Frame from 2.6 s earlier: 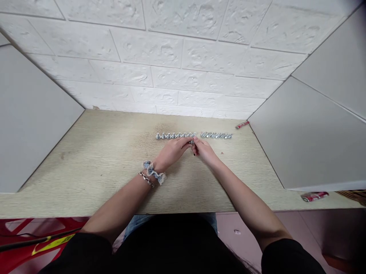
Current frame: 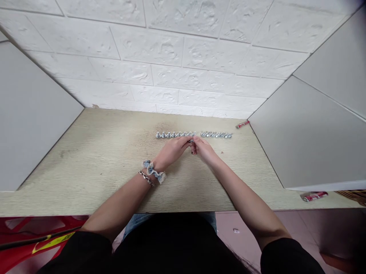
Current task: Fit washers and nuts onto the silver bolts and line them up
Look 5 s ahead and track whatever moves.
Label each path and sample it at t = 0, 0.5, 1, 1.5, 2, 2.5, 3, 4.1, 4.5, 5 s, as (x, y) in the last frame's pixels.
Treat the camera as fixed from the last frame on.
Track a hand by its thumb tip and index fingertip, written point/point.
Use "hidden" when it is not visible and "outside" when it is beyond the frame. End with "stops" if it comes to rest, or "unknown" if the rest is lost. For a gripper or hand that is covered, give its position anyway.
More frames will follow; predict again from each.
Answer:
left hand: (192, 144)/(196, 141) (189, 142)/(192, 136) (192, 145)/(195, 140) (190, 142)/(192, 138) (189, 142)/(191, 137) (192, 145)/(195, 140) (188, 141)/(191, 137) (191, 145)/(195, 140) (189, 143)/(192, 139) (187, 141)/(190, 136)
right hand: (194, 135)/(191, 144) (198, 143)/(195, 138) (198, 133)/(199, 149) (191, 139)/(191, 141) (197, 141)/(197, 141) (196, 133)/(195, 148) (195, 143)/(192, 137) (196, 134)/(195, 147) (191, 139)/(191, 141) (197, 145)/(195, 142)

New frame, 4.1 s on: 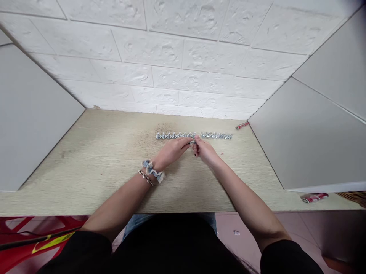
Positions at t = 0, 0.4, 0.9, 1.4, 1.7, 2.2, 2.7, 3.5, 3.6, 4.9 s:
left hand: (191, 146)/(195, 141) (189, 144)/(192, 139) (187, 142)/(190, 137) (190, 145)/(194, 139) (190, 145)/(194, 139) (187, 141)/(189, 136) (190, 145)/(194, 139) (189, 143)/(192, 139) (190, 143)/(191, 140) (191, 144)/(193, 143)
right hand: (196, 135)/(195, 148) (191, 139)/(191, 142) (197, 146)/(195, 143) (196, 134)/(194, 143) (192, 140)/(192, 141) (193, 139)/(192, 141) (195, 134)/(192, 145) (191, 143)/(192, 140) (191, 144)/(193, 143) (196, 135)/(196, 153)

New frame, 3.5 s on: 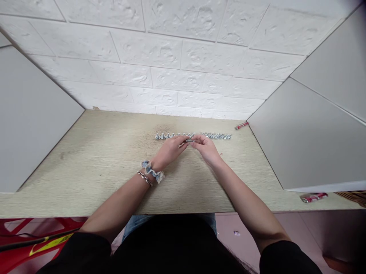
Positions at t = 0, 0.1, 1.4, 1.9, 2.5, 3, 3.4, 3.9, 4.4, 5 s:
silver bolt: (189, 141) (189, 141) (190, 142) (189, 143) (185, 138) (182, 137) (182, 139) (183, 141) (185, 143) (186, 144)
silver hex nut: (192, 141) (191, 141) (192, 142) (191, 142) (190, 142) (185, 155) stops
left hand: (188, 144)/(191, 139) (189, 144)/(190, 140) (190, 144)/(192, 143) (191, 146)/(191, 145) (187, 138)/(187, 142) (183, 132)/(183, 137) (185, 133)/(185, 138) (184, 138)/(185, 139) (191, 144)/(189, 136) (189, 139)/(187, 150)
right hand: (190, 143)/(192, 140) (190, 144)/(193, 144) (195, 135)/(196, 154) (191, 139)/(192, 148) (188, 145)/(187, 140) (184, 159)/(184, 156) (183, 154)/(184, 151) (186, 149)/(185, 139) (187, 149)/(184, 144) (189, 145)/(188, 141)

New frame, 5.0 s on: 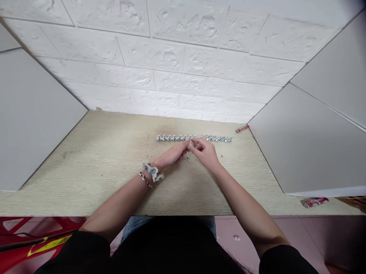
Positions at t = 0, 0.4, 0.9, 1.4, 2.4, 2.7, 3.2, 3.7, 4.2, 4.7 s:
silver flat washer: (192, 145) (195, 152) stops
left hand: (190, 141)/(188, 152) (190, 145)/(187, 147) (191, 147)/(190, 151) (190, 150)/(189, 157) (190, 143)/(183, 154) (190, 144)/(184, 154) (191, 145)/(185, 154) (191, 148)/(191, 141) (192, 145)/(192, 137) (193, 147)/(197, 140)
right hand: (190, 147)/(189, 143) (196, 156)/(191, 153) (195, 158)/(190, 154) (195, 158)/(189, 153) (199, 143)/(193, 132) (198, 142)/(192, 134) (196, 143)/(194, 139) (194, 140)/(195, 139) (193, 141)/(194, 140) (194, 140)/(193, 149)

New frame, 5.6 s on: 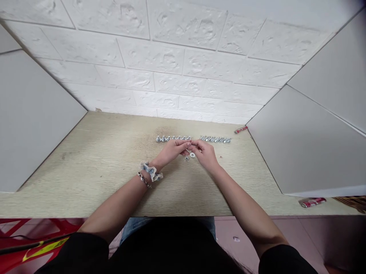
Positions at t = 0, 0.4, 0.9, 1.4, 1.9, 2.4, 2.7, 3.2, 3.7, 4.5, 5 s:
left hand: (193, 143)/(194, 146) (192, 142)/(193, 145) (192, 147)/(194, 140) (191, 145)/(192, 142) (192, 144)/(192, 143) (192, 147)/(193, 143) (191, 145)/(192, 141) (192, 144)/(193, 142) (191, 145)/(191, 140) (189, 139)/(186, 147) (190, 141)/(185, 151)
right hand: (189, 146)/(188, 147) (189, 146)/(188, 145) (195, 139)/(191, 152) (189, 144)/(189, 146) (192, 146)/(189, 145) (192, 142)/(190, 150) (190, 143)/(189, 145) (195, 147)/(191, 142) (192, 141)/(191, 150) (190, 146)/(186, 143) (187, 148)/(186, 146)

